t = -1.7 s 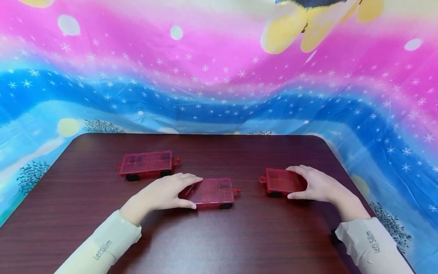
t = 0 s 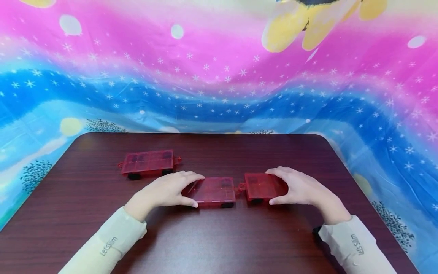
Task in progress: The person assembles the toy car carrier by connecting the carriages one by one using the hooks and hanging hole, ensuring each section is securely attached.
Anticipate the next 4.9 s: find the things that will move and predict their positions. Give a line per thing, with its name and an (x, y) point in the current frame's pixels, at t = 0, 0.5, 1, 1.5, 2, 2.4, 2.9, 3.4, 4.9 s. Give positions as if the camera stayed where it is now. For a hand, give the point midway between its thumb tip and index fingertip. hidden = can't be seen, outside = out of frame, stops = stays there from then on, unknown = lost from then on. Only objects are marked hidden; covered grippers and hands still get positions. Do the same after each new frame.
translucent red toy carriage: (149, 163) (149, 163) (149, 163) (149, 163) (149, 163) (149, 163) (149, 162) (149, 162) (144, 174)
left hand: (203, 192) (203, 192) (202, 193) (194, 191) (162, 179) (144, 166) (149, 164) (156, 164) (149, 178)
right hand: (270, 189) (269, 191) (269, 192) (267, 187) (250, 181) (232, 179) (217, 190) (212, 196) (214, 194)

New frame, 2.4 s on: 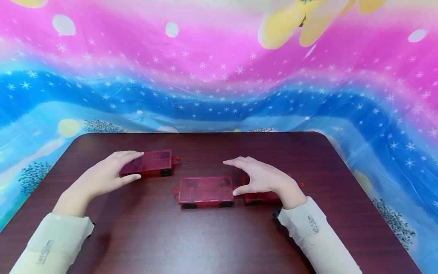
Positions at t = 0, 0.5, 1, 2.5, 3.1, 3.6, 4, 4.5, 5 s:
translucent red toy carriage: (146, 163) (147, 163) (147, 163) (142, 174) (141, 186) (143, 190) stops
left hand: (142, 166) (147, 164) (154, 165) (147, 179) (145, 191) (147, 196) stops
right hand: (230, 179) (216, 189) (210, 196) (212, 194) stops

